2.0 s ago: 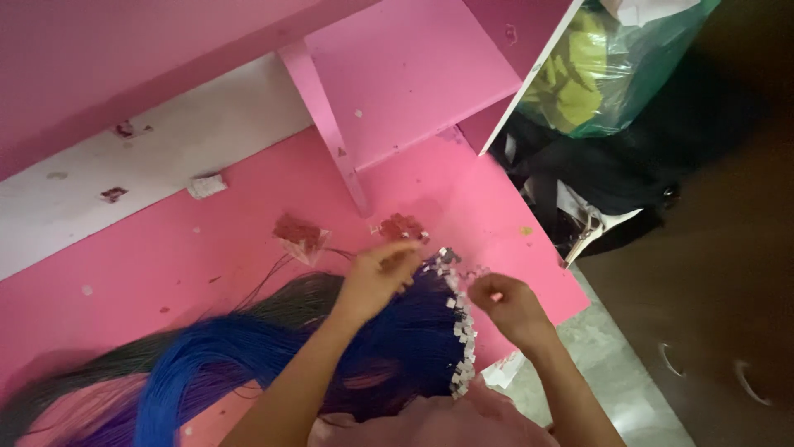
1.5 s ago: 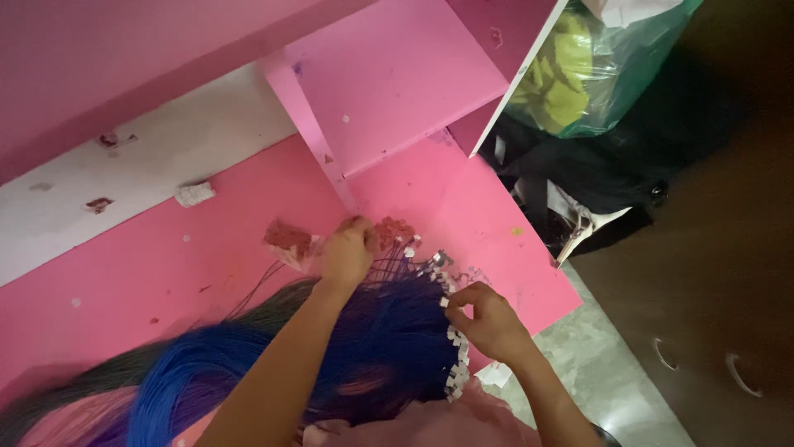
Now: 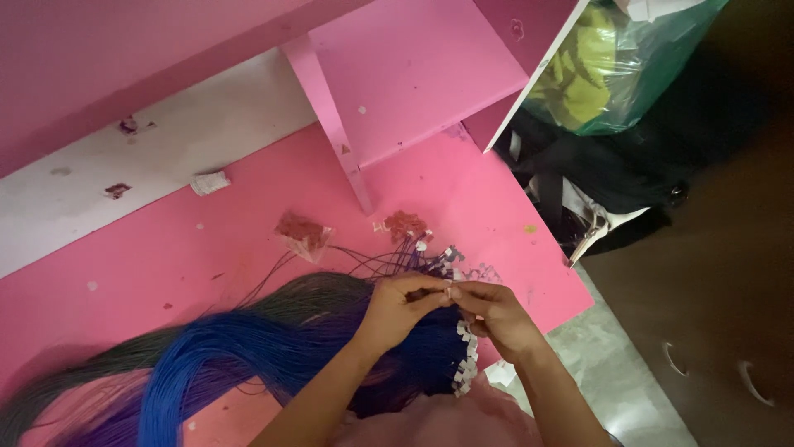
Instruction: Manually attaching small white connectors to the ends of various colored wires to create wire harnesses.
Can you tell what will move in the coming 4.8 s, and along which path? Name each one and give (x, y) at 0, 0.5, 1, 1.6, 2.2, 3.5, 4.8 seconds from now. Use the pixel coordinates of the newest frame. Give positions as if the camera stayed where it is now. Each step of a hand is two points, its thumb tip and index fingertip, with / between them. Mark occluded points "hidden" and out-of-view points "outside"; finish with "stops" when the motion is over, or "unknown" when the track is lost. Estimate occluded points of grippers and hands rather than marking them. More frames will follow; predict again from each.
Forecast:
blue wire with white connector: hidden hidden hidden (468, 309) (454, 287) (454, 295) hidden
left hand: (445, 298)/(448, 284) (446, 298)/(448, 286) (432, 275)/(434, 262) (390, 241)/(387, 235) (449, 310)/(452, 303) (448, 298)/(450, 286) (389, 235)/(387, 231)
right hand: (456, 289)/(445, 296) (456, 290)/(446, 289) (476, 281)/(468, 279) (464, 322)/(473, 305) (464, 292)/(458, 293) (462, 289)/(455, 299) (468, 308)/(475, 299)

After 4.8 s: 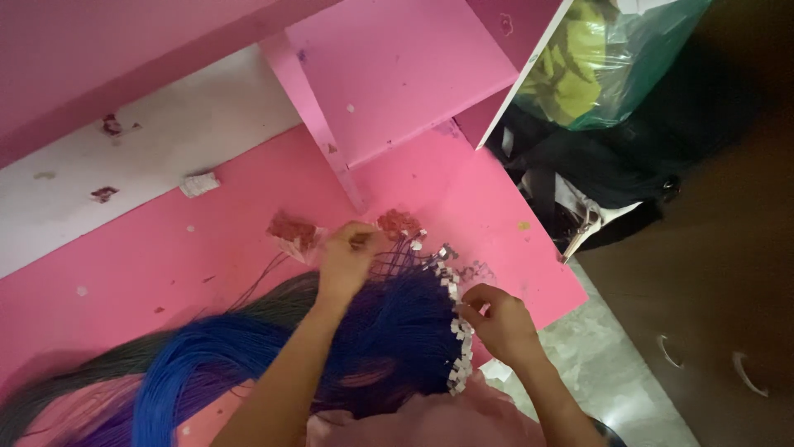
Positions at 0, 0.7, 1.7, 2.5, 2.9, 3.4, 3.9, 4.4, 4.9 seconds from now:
blue wire with white connector: hidden (444, 308) (431, 290) (433, 290) (433, 297) (439, 302) stops
left hand: (380, 236)/(378, 232) (394, 231)/(391, 226) (371, 243)/(373, 240) (367, 232)/(370, 225) (425, 289)/(427, 279) (433, 299)/(435, 289) (433, 304)/(436, 296) stops
right hand: (460, 307)/(467, 297) (445, 316)/(450, 304) (434, 279)/(426, 285) (436, 281)/(427, 285) (436, 285)/(431, 293) (445, 292)/(436, 293) (447, 297)/(441, 307) stops

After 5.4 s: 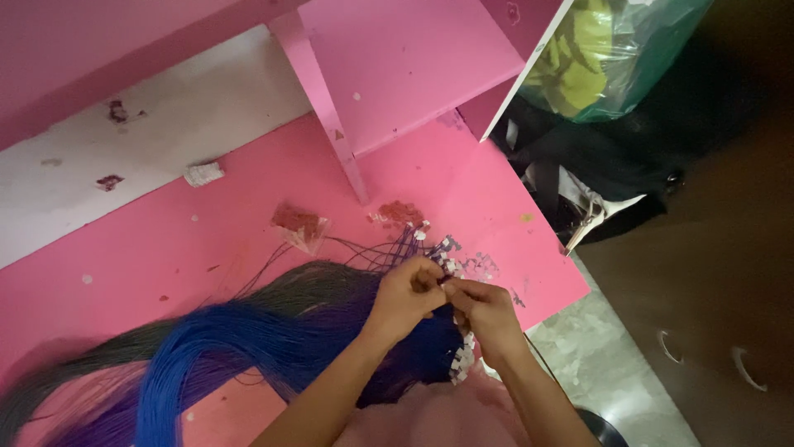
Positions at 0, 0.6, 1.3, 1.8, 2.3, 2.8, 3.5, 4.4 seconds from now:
left hand: (444, 292)/(441, 283) (377, 241)/(377, 237) (373, 237)/(374, 236) (367, 240)/(362, 234) (363, 245)/(368, 240) (366, 244)/(366, 242) (408, 282)/(413, 275) (440, 300)/(441, 289)
right hand: (447, 290)/(441, 296) (455, 327)/(458, 315) (446, 299)/(438, 294) (450, 287)/(440, 292) (448, 285)/(439, 293) (447, 287)/(439, 292) (442, 284)/(437, 292) (459, 297)/(448, 296)

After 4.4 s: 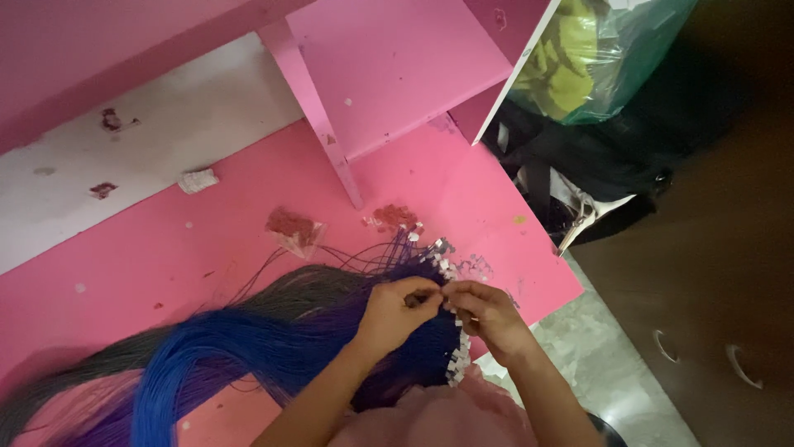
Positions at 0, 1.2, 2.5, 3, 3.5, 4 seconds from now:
left hand: (437, 300)/(437, 289) (440, 299)/(446, 287) (411, 256)/(406, 239) (422, 264)/(416, 252) (412, 257)/(407, 255) (415, 268)/(395, 229)
right hand: (456, 297)/(445, 296) (453, 295)/(447, 299) (446, 261)/(455, 248) (446, 265)/(449, 258) (437, 263)/(440, 246) (438, 266)/(438, 252)

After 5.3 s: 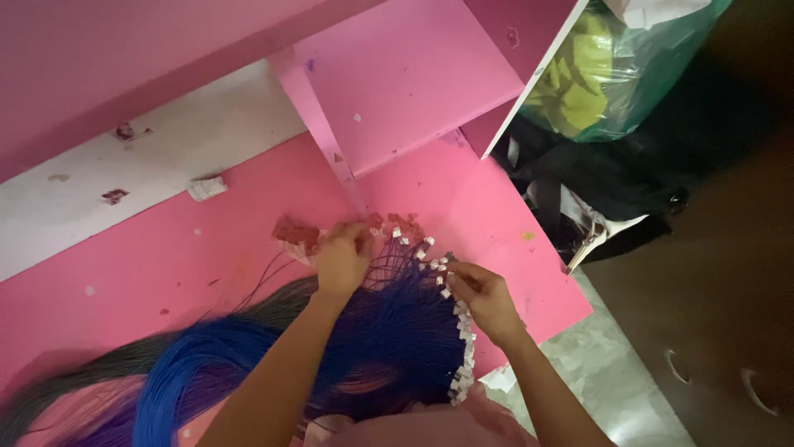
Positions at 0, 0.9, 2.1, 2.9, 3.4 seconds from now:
left hand: (366, 238)/(362, 233) (443, 285)/(444, 269) (440, 286)/(440, 278) (439, 284)/(438, 269) (436, 279)/(440, 267)

